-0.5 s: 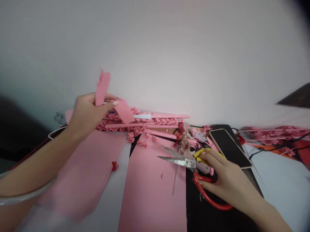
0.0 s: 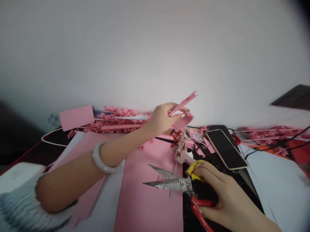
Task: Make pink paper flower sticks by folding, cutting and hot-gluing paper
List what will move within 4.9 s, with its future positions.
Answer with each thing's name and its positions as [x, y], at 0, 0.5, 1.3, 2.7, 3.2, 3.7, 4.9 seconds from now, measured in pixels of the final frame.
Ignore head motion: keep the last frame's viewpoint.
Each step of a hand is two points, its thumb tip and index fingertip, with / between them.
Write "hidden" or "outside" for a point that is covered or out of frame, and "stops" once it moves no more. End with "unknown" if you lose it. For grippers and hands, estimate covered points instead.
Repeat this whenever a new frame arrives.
red and yellow handled scissors: [188, 186] [197, 170] [177, 172] [176, 174] [182, 164] [175, 172] [176, 178]
rolled pink paper stick: [180, 105] [162, 128] [152, 148] [152, 155] [148, 154] [148, 153] [151, 158]
small pink paper rectangle: [183, 122] [183, 145] stops
left hand: [182, 116]/[186, 112] [166, 130]/[164, 138] [151, 149]/[144, 162] [154, 154]/[146, 169] [150, 152]/[145, 166] [148, 154]/[141, 166] [153, 159]/[144, 174]
right hand: [201, 196]/[190, 179] [203, 181]/[200, 175] [178, 186]/[181, 178] [169, 187]/[180, 185] [172, 176]/[181, 174] [171, 188]/[176, 174] [173, 189]/[181, 184]

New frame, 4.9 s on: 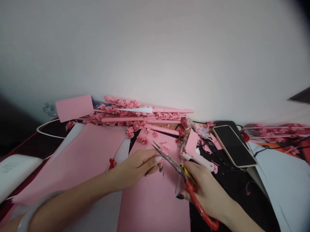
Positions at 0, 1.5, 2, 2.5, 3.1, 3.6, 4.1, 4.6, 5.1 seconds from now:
red and yellow handled scissors: [184, 175] [176, 174] [175, 174] [174, 174] [177, 171] [196, 155] [197, 154] [188, 166] [219, 135]
rolled pink paper stick: [159, 155] [149, 163] [149, 162] [150, 161] [151, 155] [151, 152] [152, 148] [155, 143] [155, 144]
left hand: [161, 155]/[151, 171] [147, 159]/[145, 171] [149, 158]/[143, 172] [150, 159]/[141, 173] [141, 154]/[141, 162] unknown
right hand: [180, 187]/[191, 183] [178, 183]/[176, 167] [181, 184]/[177, 169] [181, 183]/[177, 170] [181, 178]/[179, 164] [196, 160]/[199, 152] [197, 160]/[200, 154] [183, 177]/[192, 174] [216, 140]/[226, 148]

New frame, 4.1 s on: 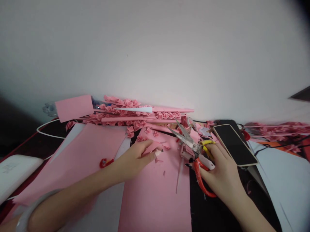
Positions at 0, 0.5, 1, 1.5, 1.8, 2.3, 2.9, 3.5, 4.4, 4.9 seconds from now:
red and yellow handled scissors: [198, 153] [189, 165] [220, 134] [214, 139] stops
rolled pink paper stick: [152, 148] [155, 143] [156, 143] [159, 150] [158, 149] [157, 148] [157, 152] [157, 155] [158, 157] [158, 158]
small pink paper rectangle: [194, 136] [194, 136] [194, 136] [194, 136] [194, 136] [197, 136] [204, 126] stops
hot glue gun: [187, 152] [187, 152] [187, 152] [187, 152] [187, 152] [187, 152] [187, 152] [187, 152] [202, 144] [192, 155]
left hand: [159, 150]/[159, 155] [158, 144]/[148, 156] [161, 148]/[156, 154] [158, 154]/[145, 159] [157, 153]/[144, 157] [155, 152]/[143, 156] [154, 155]/[146, 161] [155, 158]/[151, 160] unknown
right hand: [198, 159]/[201, 154] [184, 176]/[193, 174] [217, 139]/[226, 147] [214, 140]/[218, 140] [199, 137]/[206, 148] [202, 132]/[204, 139] [211, 130]/[211, 138] [200, 141]/[201, 152] [201, 152]/[200, 150] [187, 163]/[187, 163]

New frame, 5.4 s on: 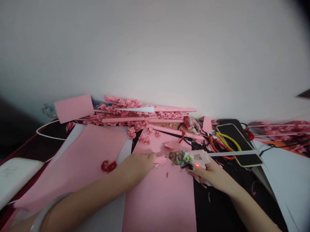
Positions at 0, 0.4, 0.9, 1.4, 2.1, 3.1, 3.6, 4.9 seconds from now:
rolled pink paper stick: [160, 160] [160, 160] [160, 160] [160, 160] [160, 160] [150, 149] [138, 131] [163, 165]
small pink paper flower: [142, 140] [142, 140] [142, 140] [142, 140] [142, 140] [142, 140] [142, 140] [169, 171]
left hand: [153, 163]/[150, 163] [153, 164]/[149, 164] [153, 163]/[149, 165] [153, 164]/[148, 165] [153, 163]/[149, 165] [150, 153]/[143, 157] [139, 134]/[127, 138] [166, 173]/[165, 170]
right hand: [188, 165]/[189, 166] [188, 164]/[189, 165] [187, 165]/[190, 166] [188, 165]/[191, 167] [188, 166]/[193, 169] [204, 163]/[198, 150] [214, 148]/[211, 149] [177, 179]/[171, 176]

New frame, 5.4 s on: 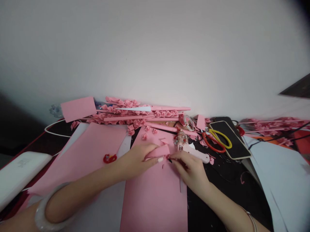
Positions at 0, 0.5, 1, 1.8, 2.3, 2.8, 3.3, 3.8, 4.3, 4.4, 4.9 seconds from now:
rolled pink paper stick: [158, 152] [161, 156] [162, 160] [161, 163] [161, 164] [160, 164] [160, 165] [160, 165] [163, 159] [163, 159] [163, 162]
small pink paper flower: [168, 157] [177, 151] [174, 156] [169, 158] [168, 158] [167, 158] [166, 159] [165, 159] [166, 151] [166, 151] [167, 155]
left hand: [162, 157]/[154, 161] [159, 159]/[160, 166] [159, 164]/[151, 173] [160, 166]/[151, 174] [161, 168]/[154, 177] [158, 168]/[157, 175] [157, 169]/[159, 170] [157, 169]/[160, 170] [161, 162]/[152, 168] [160, 162]/[153, 168] [164, 163]/[153, 170]
right hand: [174, 159]/[170, 159] [181, 150]/[181, 151] [178, 154]/[177, 156] [177, 159]/[174, 162] [176, 160]/[172, 162] [175, 161]/[172, 163] [174, 160]/[171, 164] [173, 160]/[171, 165] [186, 154]/[180, 149] [185, 155]/[179, 148] [179, 161]/[167, 153]

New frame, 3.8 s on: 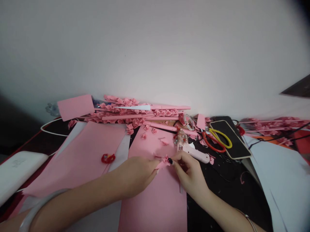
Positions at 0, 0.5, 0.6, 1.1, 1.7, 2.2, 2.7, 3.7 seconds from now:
rolled pink paper stick: [160, 165] [162, 159] [162, 159] [163, 163] [161, 171] stops
small pink paper flower: [165, 159] [166, 151] [166, 151] [167, 155] [165, 163] [165, 164] [171, 160] [166, 162]
left hand: [157, 169]/[160, 170] [160, 163]/[152, 169] [160, 163]/[152, 169] [164, 164]/[153, 171] [160, 171]/[152, 180] [159, 171]/[159, 180] [158, 170]/[149, 178] [160, 171]/[154, 180]
right hand: [173, 160]/[171, 165] [186, 154]/[180, 149] [185, 156]/[179, 149] [179, 161]/[167, 153] [175, 162]/[171, 162] [174, 163]/[170, 164] [176, 158]/[176, 163] [175, 162]/[172, 165]

